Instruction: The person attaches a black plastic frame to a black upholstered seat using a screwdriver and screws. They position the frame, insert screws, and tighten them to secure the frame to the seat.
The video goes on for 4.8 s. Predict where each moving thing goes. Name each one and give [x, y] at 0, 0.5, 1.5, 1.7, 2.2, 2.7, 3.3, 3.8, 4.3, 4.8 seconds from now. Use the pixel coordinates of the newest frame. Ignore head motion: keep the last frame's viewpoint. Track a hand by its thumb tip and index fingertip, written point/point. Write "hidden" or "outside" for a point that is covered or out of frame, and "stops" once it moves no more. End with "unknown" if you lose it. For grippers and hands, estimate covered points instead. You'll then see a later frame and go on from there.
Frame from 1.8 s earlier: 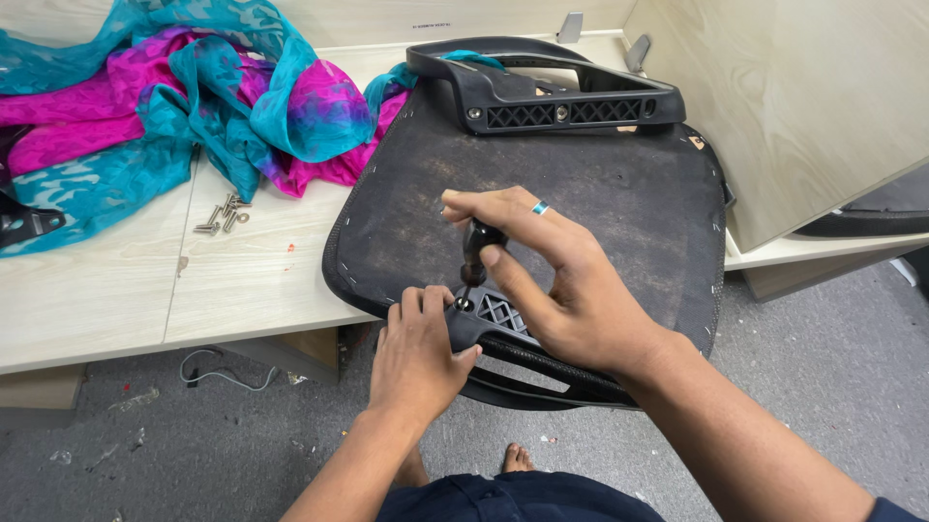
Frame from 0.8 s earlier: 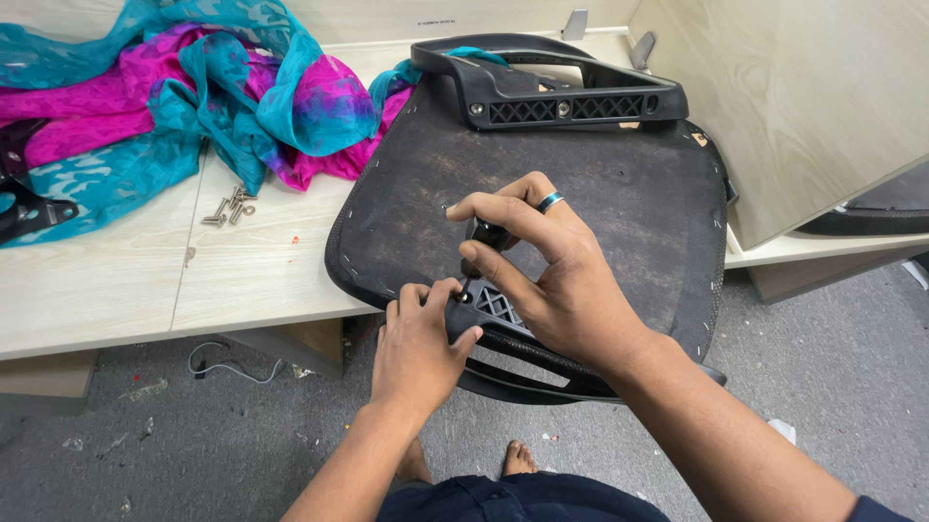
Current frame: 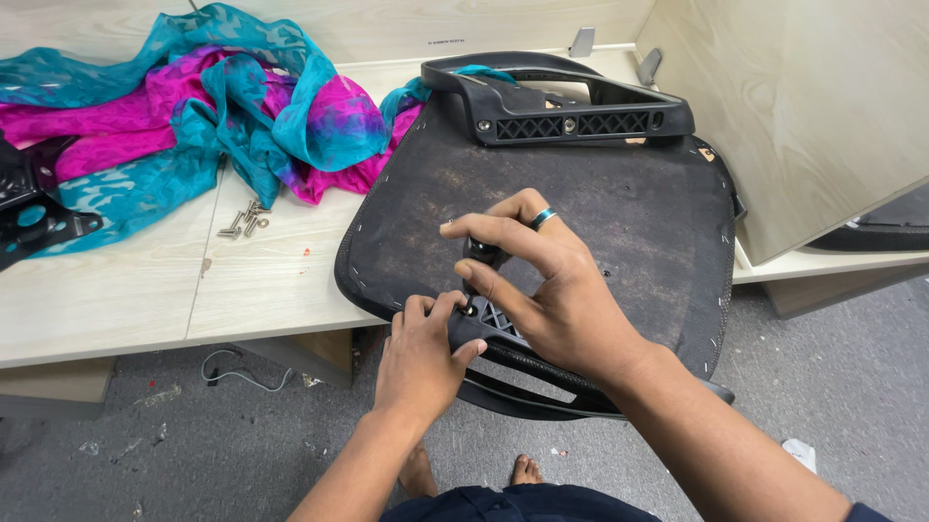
black-handled screwdriver: [479, 264] [480, 264] [463, 272] [476, 269] [490, 272] [500, 268] [487, 225] [433, 210] [438, 224] [448, 234]
left hand: [483, 348]/[461, 293] [483, 341]/[453, 297] [467, 335]/[450, 301] [462, 334]/[452, 307] [459, 337]/[454, 302] [459, 342]/[458, 303] [429, 331]/[435, 303] [332, 291]/[338, 275] [271, 271]/[266, 253] [241, 252]/[229, 219]
right hand: [461, 272]/[443, 224] [477, 280]/[446, 223] [451, 285]/[432, 238] [456, 272]/[457, 238] [472, 272]/[455, 227] [485, 259]/[481, 215] [470, 197]/[488, 138] [434, 160]/[466, 130] [455, 181]/[479, 176] [469, 195]/[481, 204]

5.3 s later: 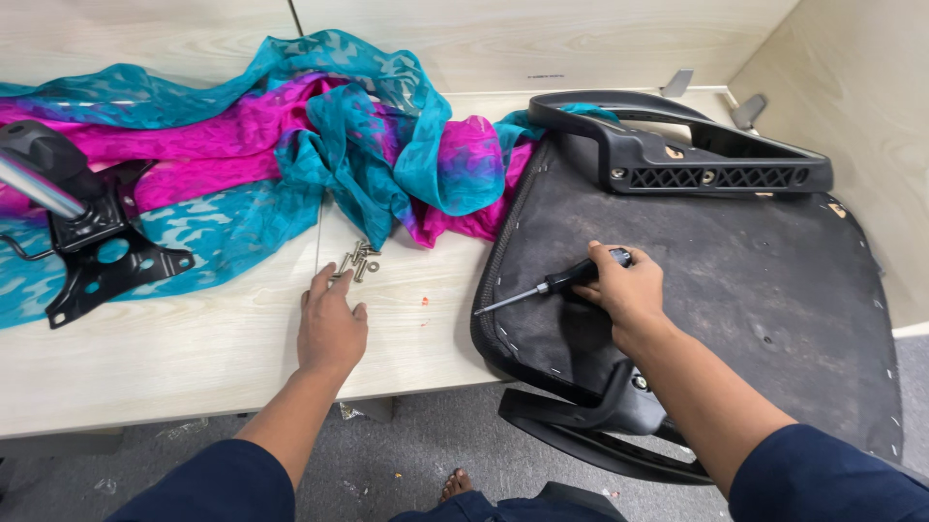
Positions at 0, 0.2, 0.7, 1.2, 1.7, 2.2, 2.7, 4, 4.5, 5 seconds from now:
black-handled screwdriver: [562, 280] [564, 280] [567, 282] [561, 284] [566, 287] [669, 330] [745, 402] [765, 455] [817, 423] [832, 395]
black plastic armrest frame: [682, 425] [682, 425] [682, 425] [682, 425] [682, 425] [682, 425] [682, 425] [682, 425] [682, 425] [710, 422]
silver screw: [334, 277] [340, 283] [361, 303] [383, 324] [407, 346] [461, 358] [589, 381] [689, 417] [741, 394] [757, 393]
left hand: [362, 308]/[348, 271] [365, 314]/[356, 282] [368, 318]/[356, 291] [384, 332]/[375, 310] [412, 349]/[412, 339] [473, 362]/[465, 344] [612, 388]/[594, 359] [710, 438]/[692, 406] [707, 438]/[673, 441] [779, 425]/[724, 421]
right hand: [594, 246]/[595, 254] [598, 244]/[600, 258] [598, 247]/[602, 260] [592, 250]/[597, 263] [597, 252]/[598, 257] [657, 261]/[652, 273] [676, 362]/[669, 370] [700, 412]/[687, 411] [754, 386]/[751, 398] [773, 379]/[764, 383]

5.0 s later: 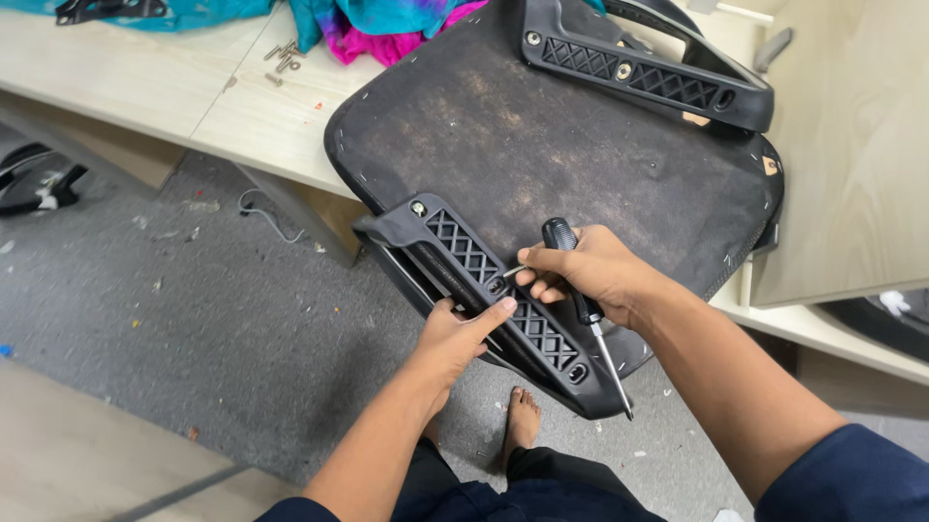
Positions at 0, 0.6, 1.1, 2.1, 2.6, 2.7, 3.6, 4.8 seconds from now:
black-handled screwdriver: [584, 300] [546, 291] [529, 287] [524, 281] [550, 278] [555, 280] [540, 204] [514, 193]
black plastic armrest frame: [479, 297] [469, 308] [469, 299] [457, 295] [460, 293] [464, 295] [446, 306] [444, 295]
silver screw: [512, 271] [489, 287] [483, 279] [465, 281] hidden hidden hidden [480, 262]
left hand: [510, 303]/[494, 304] [450, 277]/[480, 295] [465, 256]/[487, 287] [453, 249]/[467, 272] [468, 277]/[467, 282] [471, 278]/[467, 282] [463, 274]/[445, 278] [432, 286]/[468, 305]
right hand: [525, 256]/[523, 263] [486, 277]/[498, 290] [483, 275]/[494, 287] [463, 276]/[499, 287] [483, 244]/[506, 280] [487, 234]/[511, 275] [515, 192]/[518, 114] [501, 192]/[525, 106]

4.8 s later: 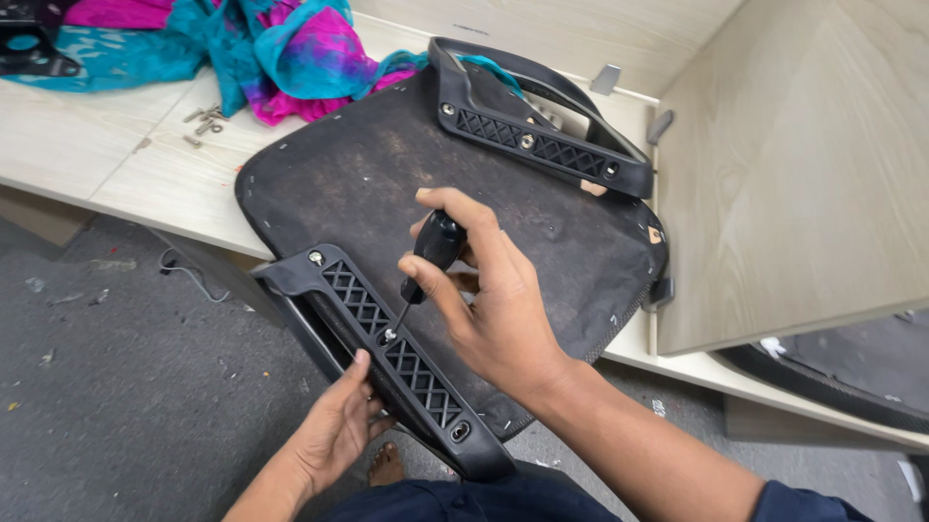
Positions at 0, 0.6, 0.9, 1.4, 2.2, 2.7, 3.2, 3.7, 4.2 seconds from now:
black-handled screwdriver: [421, 270] [428, 286] [424, 291] [422, 293] [383, 297] [393, 296] [393, 290] [404, 298] [376, 303]
silver screw: [389, 335] [379, 346] [376, 346] [376, 347] [354, 353] [360, 351] [366, 350] [380, 354] [377, 357]
left hand: [361, 349]/[402, 363] [361, 346]/[398, 358] [371, 339]/[405, 348] [378, 341]/[403, 349] [372, 341]/[398, 355] stops
right hand: [410, 268]/[427, 194] [422, 278]/[453, 210] [414, 285]/[446, 217] [409, 287]/[446, 218] [377, 290]/[377, 220] [381, 296]/[382, 238] [394, 290]/[374, 230] [406, 300]/[389, 232] [369, 307]/[341, 241]

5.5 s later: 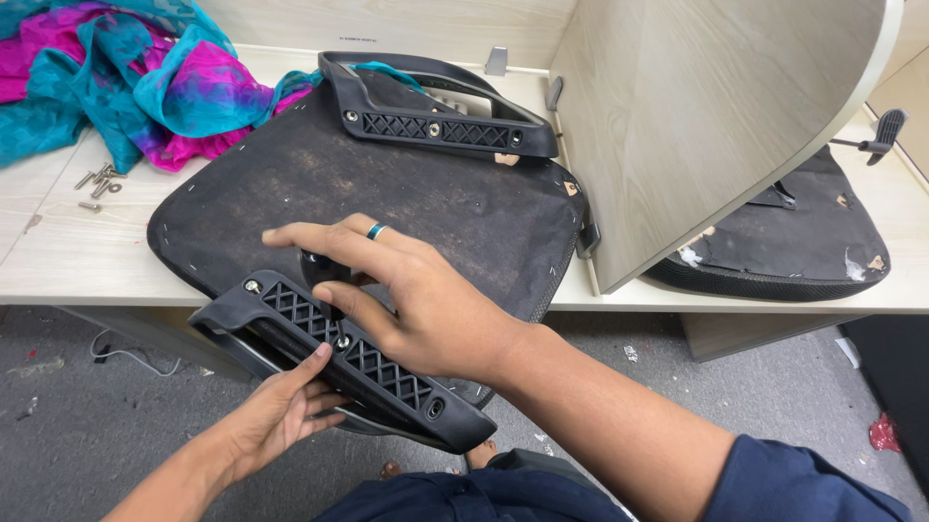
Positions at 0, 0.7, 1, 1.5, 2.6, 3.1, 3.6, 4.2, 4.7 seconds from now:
black-handled screwdriver: [327, 290] [322, 274] [335, 272] [347, 271] [341, 269] [320, 271] [315, 279] [325, 288] [318, 281]
black plastic armrest frame: [337, 358] [341, 355] [341, 353] [337, 353] [350, 356] [356, 352] [348, 358] stops
silver screw: [343, 342] [343, 335] [350, 330] [358, 324] [349, 320] [334, 321] [338, 325] [347, 337] [345, 334]
left hand: [326, 338]/[351, 374] [334, 340]/[359, 370] [334, 338]/[358, 369] [333, 335]/[358, 369] [357, 343]/[370, 354] [361, 341]/[379, 353] [364, 337]/[373, 339] [364, 339]/[370, 338] [364, 341]/[366, 341]
right hand: [323, 301]/[276, 238] [305, 275]/[263, 217] [324, 275]/[278, 218] [338, 260]/[295, 198] [322, 274]/[282, 216] [318, 277]/[259, 211] [306, 279]/[237, 231] [319, 297]/[276, 258] [295, 283]/[233, 235]

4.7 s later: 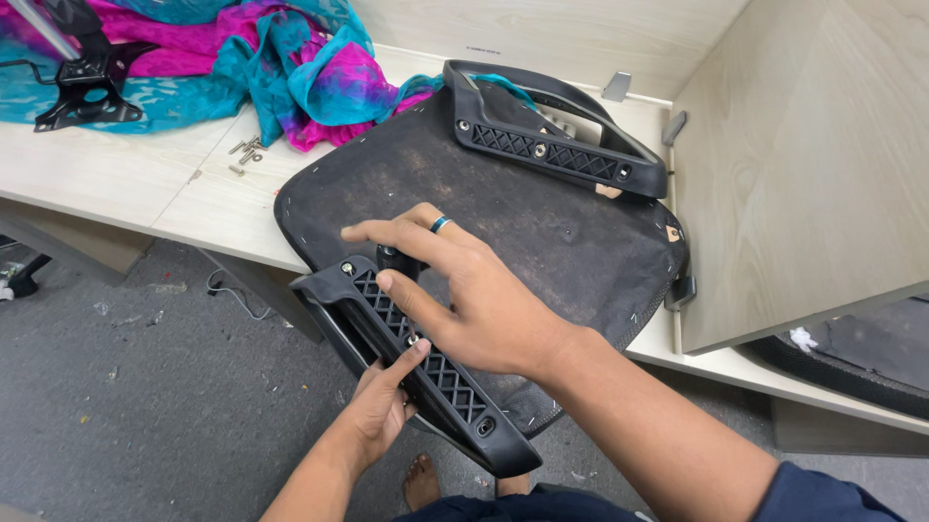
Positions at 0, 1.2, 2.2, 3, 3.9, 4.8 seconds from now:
black-handled screwdriver: [401, 284] [405, 273] [413, 269] [404, 277] [407, 265] [420, 271]
silver screw: [414, 339] [426, 327] stops
right hand: [381, 281]/[340, 229] [378, 275]/[343, 230] [390, 270]/[352, 223] [384, 276]/[334, 227] [391, 251]/[341, 205] [407, 263]/[363, 223]

